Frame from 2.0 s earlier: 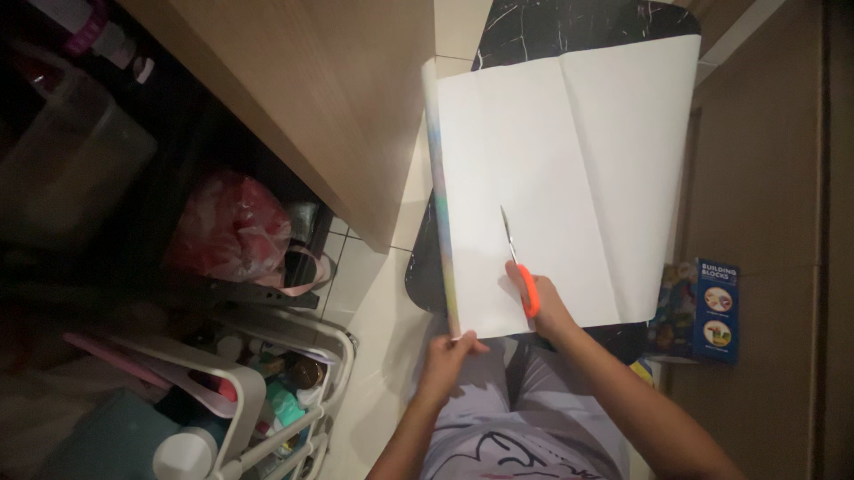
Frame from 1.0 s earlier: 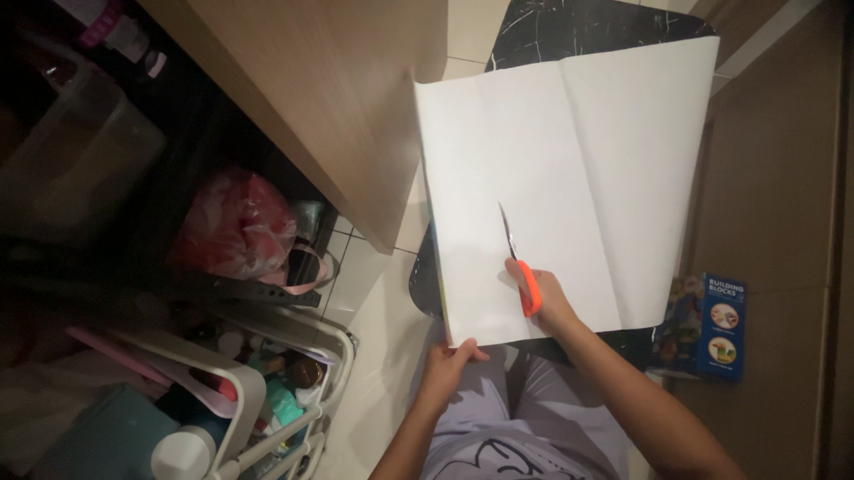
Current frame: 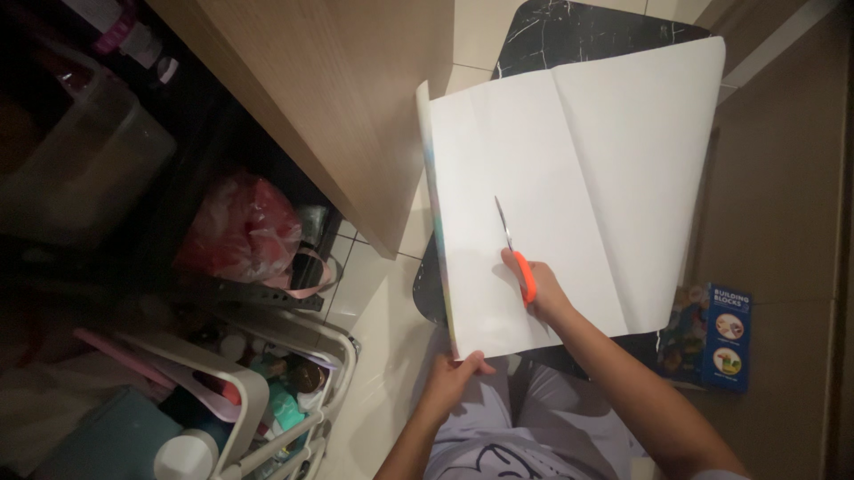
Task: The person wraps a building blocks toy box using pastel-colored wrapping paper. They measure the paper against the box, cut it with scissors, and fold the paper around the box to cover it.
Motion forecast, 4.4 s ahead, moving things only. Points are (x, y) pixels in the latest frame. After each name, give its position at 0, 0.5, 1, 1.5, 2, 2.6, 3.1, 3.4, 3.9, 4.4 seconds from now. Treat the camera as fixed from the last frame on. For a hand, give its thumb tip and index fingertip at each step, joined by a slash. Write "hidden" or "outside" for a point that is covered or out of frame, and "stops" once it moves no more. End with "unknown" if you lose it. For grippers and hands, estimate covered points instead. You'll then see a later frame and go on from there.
orange-handled scissors: (515, 257) (523, 273) (524, 272) (528, 270) (524, 257) (527, 252) (534, 262) (539, 270) stops
large pastel wrapping paper sheet: (567, 204) (566, 214) (577, 220) (578, 218) (580, 222) (578, 223) (583, 233) (585, 237) (585, 243) (584, 245)
left hand: (478, 353)/(484, 365) (428, 325)/(409, 291) (452, 272)/(441, 254) (449, 270)/(439, 252) (450, 272)/(440, 255) (444, 267)/(437, 253) (443, 271)/(436, 259) (445, 274)/(435, 261) (449, 281)/(442, 267) (448, 280)/(439, 271)
right hand: (507, 251)/(500, 277) (518, 271)/(521, 300) (520, 269)/(524, 300) (525, 269)/(520, 301) (520, 257)/(506, 280) (526, 251)/(511, 266) (532, 258)/(518, 285) (540, 267)/(521, 299) (542, 274)/(530, 302) (538, 270)/(530, 302)

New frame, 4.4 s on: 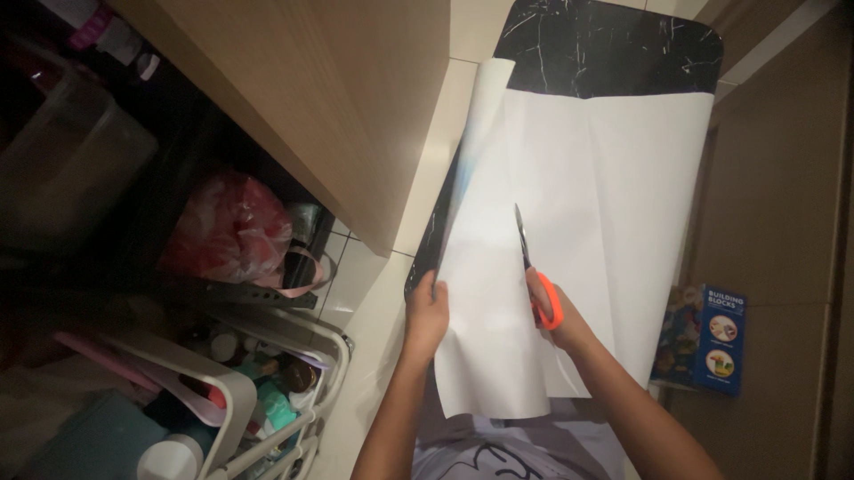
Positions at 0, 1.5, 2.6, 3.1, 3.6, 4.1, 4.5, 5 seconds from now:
orange-handled scissors: (534, 272) (529, 256) (527, 241) (525, 241) (527, 232) (529, 222) (525, 222) (525, 211)
right hand: (533, 270)/(526, 302) (527, 253)/(510, 272) (523, 237)/(510, 264) (520, 237)/(511, 266) (523, 227)/(514, 258) (525, 219)/(519, 254) (520, 219)/(513, 250) (520, 209)/(514, 240)

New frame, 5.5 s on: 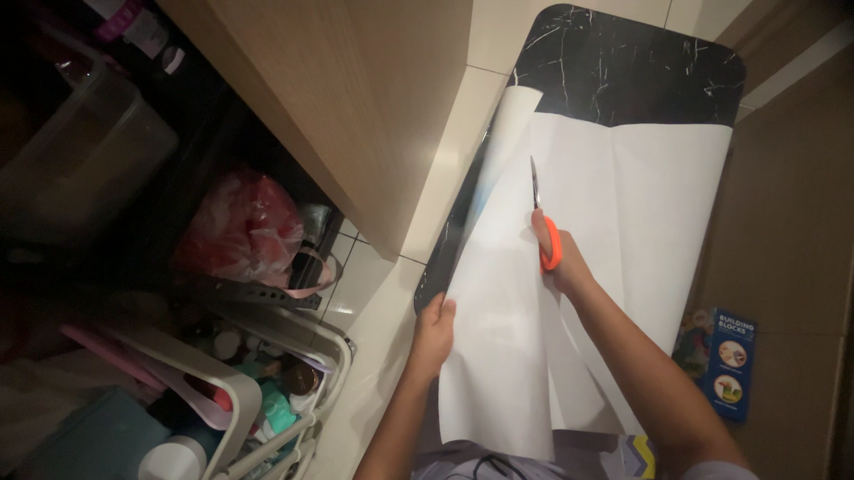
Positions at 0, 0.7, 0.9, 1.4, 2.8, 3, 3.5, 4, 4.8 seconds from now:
orange-handled scissors: (542, 216) (541, 205) (539, 206) (540, 198) (542, 172) (542, 170) (535, 175) (592, 225) (653, 359)
large pastel wrapping paper sheet: (600, 267) (601, 265) (603, 266) (603, 262) (609, 254) (611, 255) (612, 255) (628, 265) (628, 265)
curled wrapping paper offcut: hidden hidden hidden hidden hidden hidden hidden (415, 285) (415, 384)
left hand: (451, 300)/(449, 293) (452, 300)/(451, 293) (450, 301)/(449, 293) (450, 302)/(452, 295) (448, 305)/(452, 299) (448, 304)/(445, 297) (445, 306)/(444, 299) (372, 316)/(370, 302) (542, 351)/(520, 334)
right hand: (538, 213)/(530, 246) (535, 202)/(534, 238) (534, 201)/(536, 240) (533, 197)/(539, 238) (529, 169)/(525, 209) (527, 166)/(527, 207) (519, 169)/(520, 210) (572, 222)/(568, 245) (592, 331)/(594, 347)

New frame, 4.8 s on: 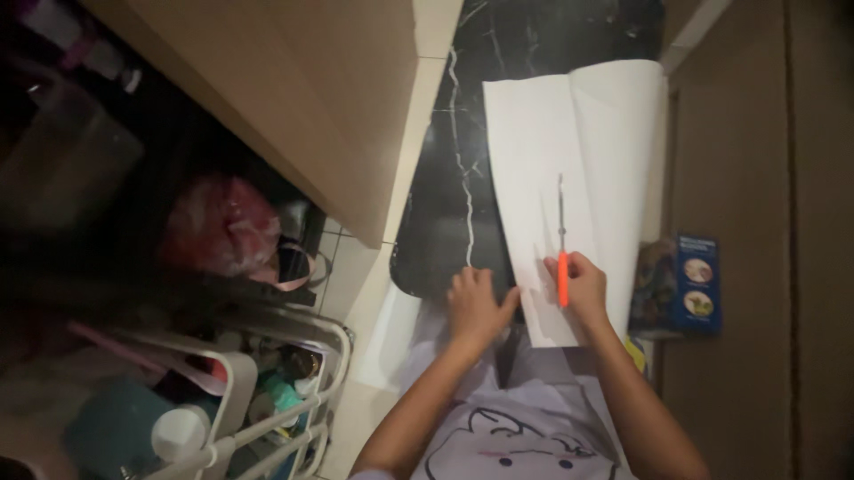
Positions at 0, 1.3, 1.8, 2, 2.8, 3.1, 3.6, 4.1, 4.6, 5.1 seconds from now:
orange-handled scissors: (563, 253) (633, 259) (639, 300) (630, 306) (666, 312) (666, 312) (666, 312) hidden hidden hidden
large pastel wrapping paper sheet: (580, 200) (509, 210) (516, 211) (512, 206) (528, 208) (528, 200) (518, 196) (522, 207) stops
blue building blocks toy box: (681, 287) (681, 287) (681, 287) (681, 287) (681, 287) (681, 287) (681, 287) (669, 296) (785, 223) (540, 190)
left hand: (508, 291)/(486, 280) (517, 265)/(501, 226) (489, 232)/(472, 200) (477, 228)/(464, 200) (423, 211)/(384, 193) (390, 203)/(383, 195) (502, 244)/(489, 207) (505, 248)/(478, 207) (506, 242)/(481, 208) (449, 222)/(434, 200)
right hand: (547, 261)/(553, 276) (597, 266)/(599, 267) (619, 300)/(621, 307) (611, 308)/(620, 314) (644, 256)/(648, 263) (645, 239)/(653, 242) (680, 263)/(694, 264) (646, 302)/(701, 301) (776, 286)/outside (600, 187)/(584, 188)

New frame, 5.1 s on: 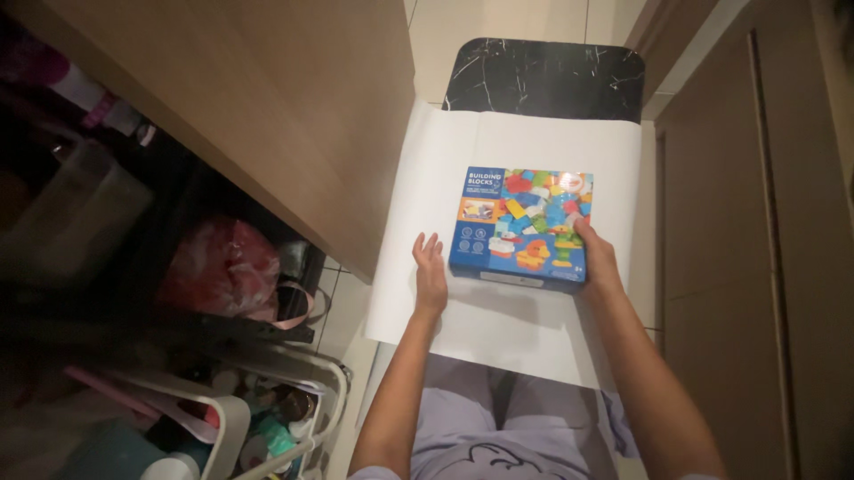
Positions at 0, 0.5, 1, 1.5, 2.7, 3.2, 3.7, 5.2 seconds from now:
large pastel wrapping paper sheet: (510, 244) (510, 244) (510, 244) (510, 244) (510, 244) (510, 244) (510, 244) (482, 240)
left hand: (437, 255)/(424, 234) (465, 266)/(446, 235) (466, 264)/(444, 231) (465, 264)/(446, 232) (453, 265)/(451, 239) (466, 263)/(457, 240) (469, 256)/(448, 228) (484, 258)/(460, 221)
right hand: (578, 222)/(565, 224) (570, 220)/(563, 229) (562, 234)/(575, 228) (565, 232)/(576, 227) (495, 280)/(522, 239) (501, 279)/(528, 240) (636, 281)/(615, 288) (554, 261)/(561, 224)

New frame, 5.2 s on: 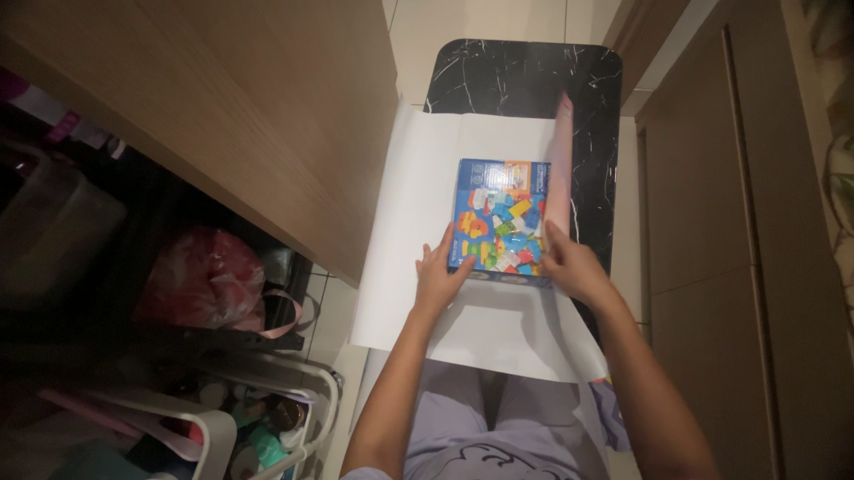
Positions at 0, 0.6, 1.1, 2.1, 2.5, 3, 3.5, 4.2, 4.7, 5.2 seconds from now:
large pastel wrapping paper sheet: (474, 241) (490, 241) (490, 241) (490, 241) (499, 243) (488, 214) (490, 209) (485, 202) (486, 198) (491, 197)
blue building blocks toy box: (503, 219) (507, 220) (505, 207) (495, 196) stops
left hand: (476, 260)/(450, 223) (468, 300)/(429, 264) (462, 308)/(425, 265) (437, 367)/(455, 330) (399, 327)/(401, 323) (346, 247)/(345, 249) (354, 200)/(345, 190) (502, 249)/(499, 211) (504, 242)/(496, 200) (503, 240)/(497, 199)
right hand: (545, 259)/(552, 222) (543, 267)/(571, 238) (473, 267)/(474, 207) (504, 330)/(500, 271) (595, 375)/(592, 352) (683, 273)/(680, 269) (634, 211)/(633, 213) (577, 155)/(587, 134) (516, 140)/(522, 107) (541, 131)/(538, 127)

